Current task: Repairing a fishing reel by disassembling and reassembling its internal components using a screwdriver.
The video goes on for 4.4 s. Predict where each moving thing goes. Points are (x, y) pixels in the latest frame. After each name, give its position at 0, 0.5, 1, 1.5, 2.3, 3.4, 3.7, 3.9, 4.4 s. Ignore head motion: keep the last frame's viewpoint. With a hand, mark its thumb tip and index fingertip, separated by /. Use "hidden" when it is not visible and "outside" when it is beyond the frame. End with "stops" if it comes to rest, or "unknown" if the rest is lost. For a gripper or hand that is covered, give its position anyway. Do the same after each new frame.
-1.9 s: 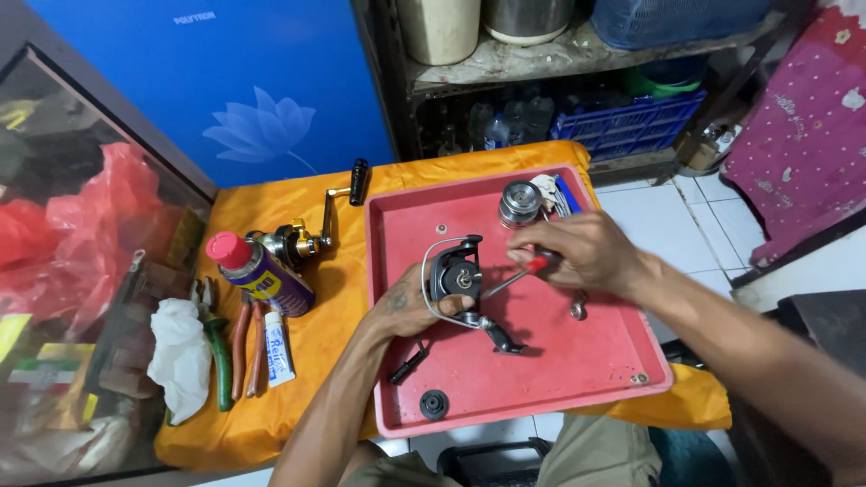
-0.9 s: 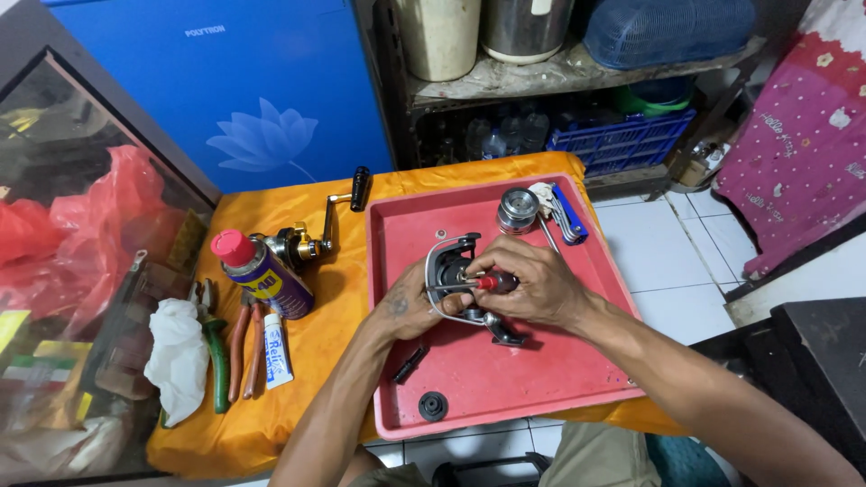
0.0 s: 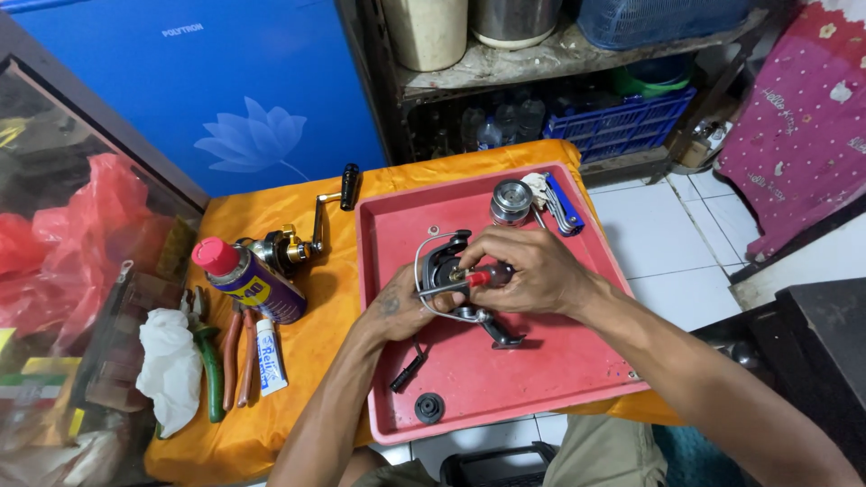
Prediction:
black spinning reel with wire bail: (445, 273) (447, 274) (435, 278) (423, 277) (417, 262) (418, 272) (411, 285) (406, 287) (413, 282)
red-collared screwdriver: (478, 279) (499, 267) (503, 258) (493, 267) hidden hidden hidden hidden (483, 273)
left hand: (463, 299)/(450, 289) (459, 298)/(454, 273) (441, 297)/(443, 271) (431, 307)/(435, 259) (447, 285)/(426, 245) (408, 283)/(428, 241) (400, 290)/(433, 272) (399, 298)/(428, 272) (415, 293)/(436, 267)
right hand: (462, 282)/(458, 271) (483, 281)/(475, 260) (514, 279)/(504, 253) (507, 282)/(496, 259) (445, 293)/(432, 260) (448, 307)/(433, 268) (431, 327)/(425, 269) (427, 336)/(422, 274) (513, 290)/(500, 269)

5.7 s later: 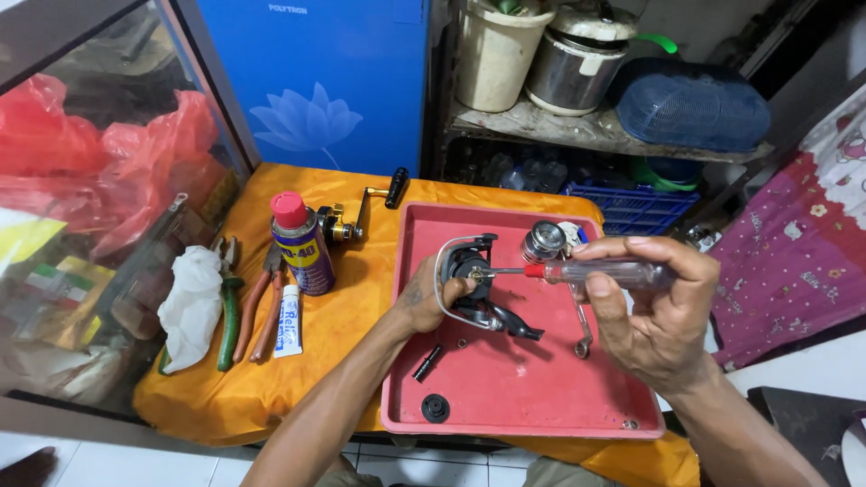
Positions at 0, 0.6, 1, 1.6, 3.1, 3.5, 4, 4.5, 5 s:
red-collared screwdriver: (539, 271) (526, 266) (526, 268) (527, 269) (536, 270) (542, 275) (533, 269) (522, 274) (523, 275)
left hand: (472, 282)/(460, 281) (472, 285)/(478, 272) (473, 285)/(479, 270) (470, 286)/(482, 268) (475, 286)/(481, 273) (475, 286)/(474, 279) (472, 289)/(485, 261) (476, 287)/(486, 264) (477, 289)/(488, 258)
right hand: (597, 283)/(640, 251) (578, 276)/(612, 243) (582, 282)/(612, 252) (580, 286)/(612, 253) (577, 283)/(597, 264) (583, 295)/(615, 284) (567, 285)/(585, 256) (555, 304)/(564, 280) (572, 300)/(540, 250)

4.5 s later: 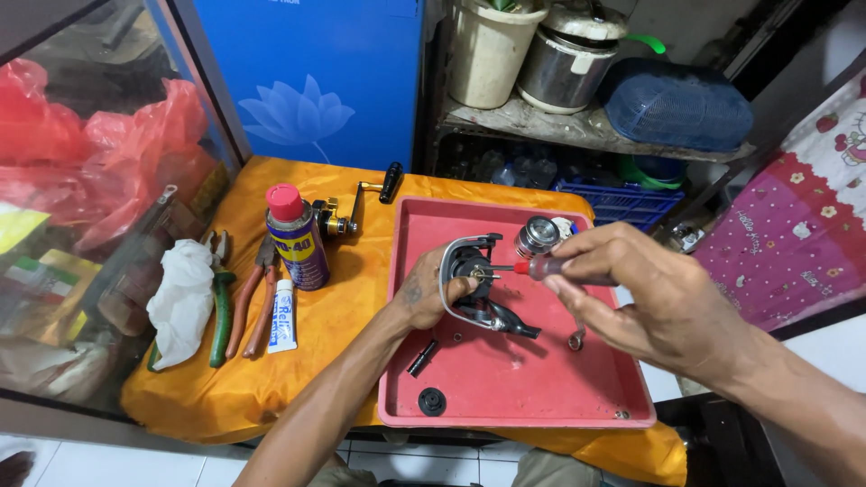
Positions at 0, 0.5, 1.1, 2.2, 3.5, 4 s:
red-collared screwdriver: (525, 266) (526, 268) (534, 268) (528, 263) (502, 294) (505, 271)
left hand: (475, 281)/(484, 259) (476, 283)/(486, 252) (476, 282)/(486, 251) (476, 283)/(487, 247) (491, 285)/(482, 267) (493, 298)/(486, 270)
right hand: (558, 296)/(568, 271) (575, 292)/(543, 243) (572, 288)/(553, 242) (573, 264)/(573, 271) (486, 325)/(480, 268) (495, 292)/(492, 265)

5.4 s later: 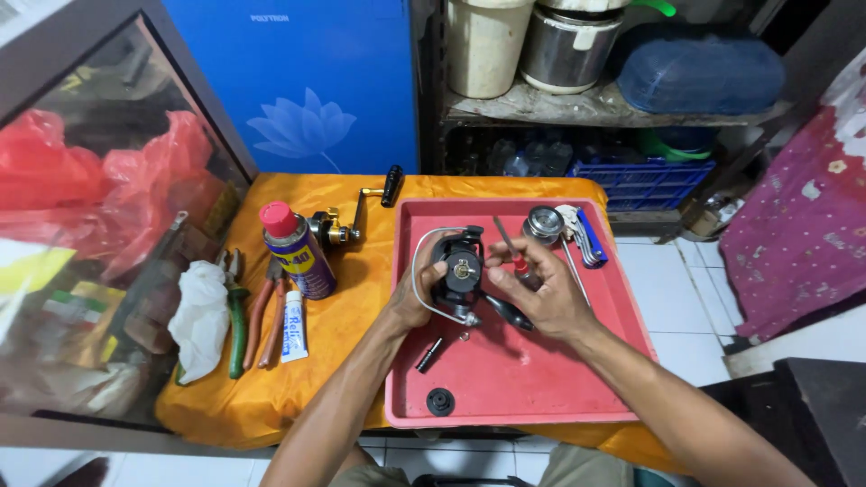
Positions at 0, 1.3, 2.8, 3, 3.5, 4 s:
black spinning reel with wire bail: (460, 271) (483, 269) (487, 264) (485, 262) (487, 266) (479, 272)
red-collared screwdriver: (520, 264) (521, 258) (526, 260) (528, 258) (544, 260) (489, 276)
left hand: (456, 263)/(476, 237) (470, 265)/(488, 249) (509, 282)/(493, 255) (502, 282)/(488, 254) (496, 285)/(488, 254) (494, 289)/(488, 262)
right hand: (492, 274)/(492, 249) (487, 278)/(501, 268) (493, 273)/(511, 273) (492, 274)/(511, 274) (522, 269)/(530, 246) (507, 277)/(508, 268)

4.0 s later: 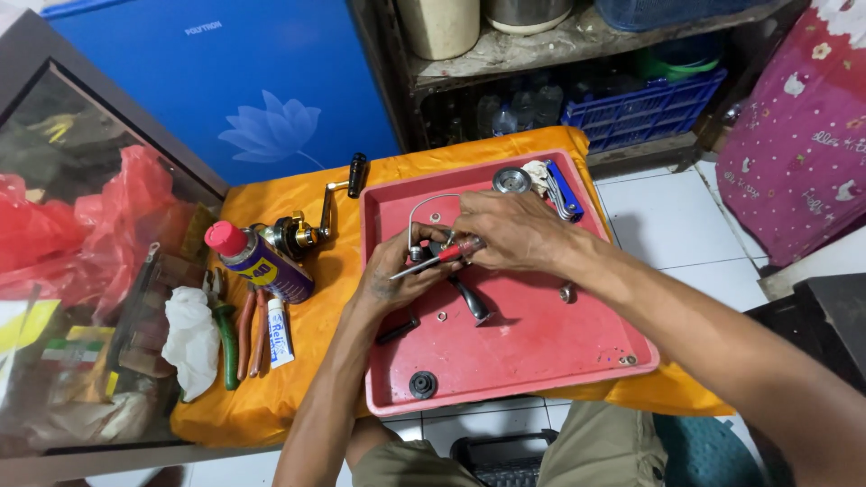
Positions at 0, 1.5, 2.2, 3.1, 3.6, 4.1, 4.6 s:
black spinning reel with wire bail: (436, 252) (437, 249) (429, 249) (439, 244) (440, 244) (413, 235) (422, 237)
red-collared screwdriver: (451, 253) (452, 237) (451, 255) (520, 261) (523, 315) (505, 310) (505, 322)
left hand: (454, 266)/(442, 240) (448, 265)/(435, 235) (449, 265)/(438, 234) (452, 269)/(438, 216) (454, 279)/(444, 224) (435, 257)/(409, 203) (432, 266)/(411, 222)
right hand: (469, 250)/(468, 241) (464, 239)/(454, 239) (469, 249)/(460, 230) (538, 273)/(533, 250) (539, 310)/(525, 295) (518, 317)/(516, 291) (475, 247)/(453, 232)

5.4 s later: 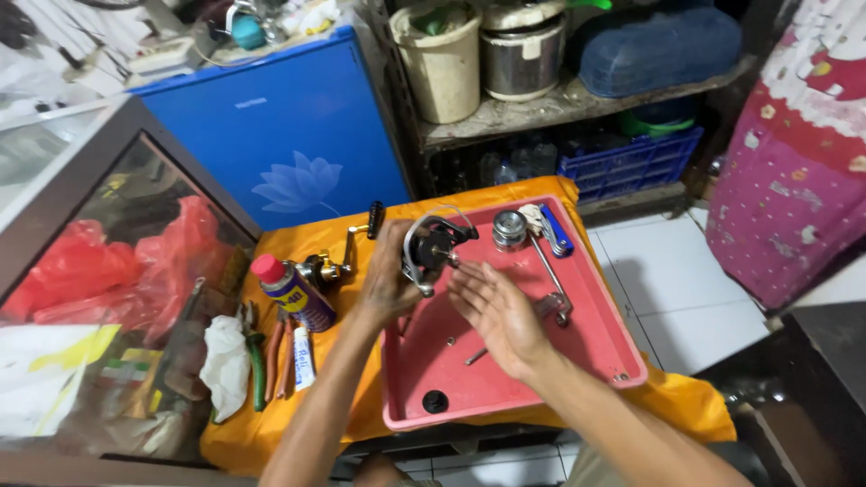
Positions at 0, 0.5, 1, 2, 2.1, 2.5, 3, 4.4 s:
black spinning reel with wire bail: (432, 252) (406, 254) (427, 251) (421, 244) (411, 245) (402, 257) (428, 269) (422, 266)
left hand: (439, 269)/(428, 229) (434, 268)/(397, 238) (443, 279)/(419, 235) (447, 264)/(415, 223) (439, 261)/(399, 223) (431, 271)/(396, 236) (439, 294)/(410, 236) (431, 279)/(429, 260)
right hand: (484, 265)/(462, 263) (518, 272)/(503, 273) (447, 276)/(455, 237) (500, 264)/(483, 253) (502, 271)/(488, 275) (480, 336)/(484, 337) (440, 285)/(435, 252) (423, 280)/(422, 242)

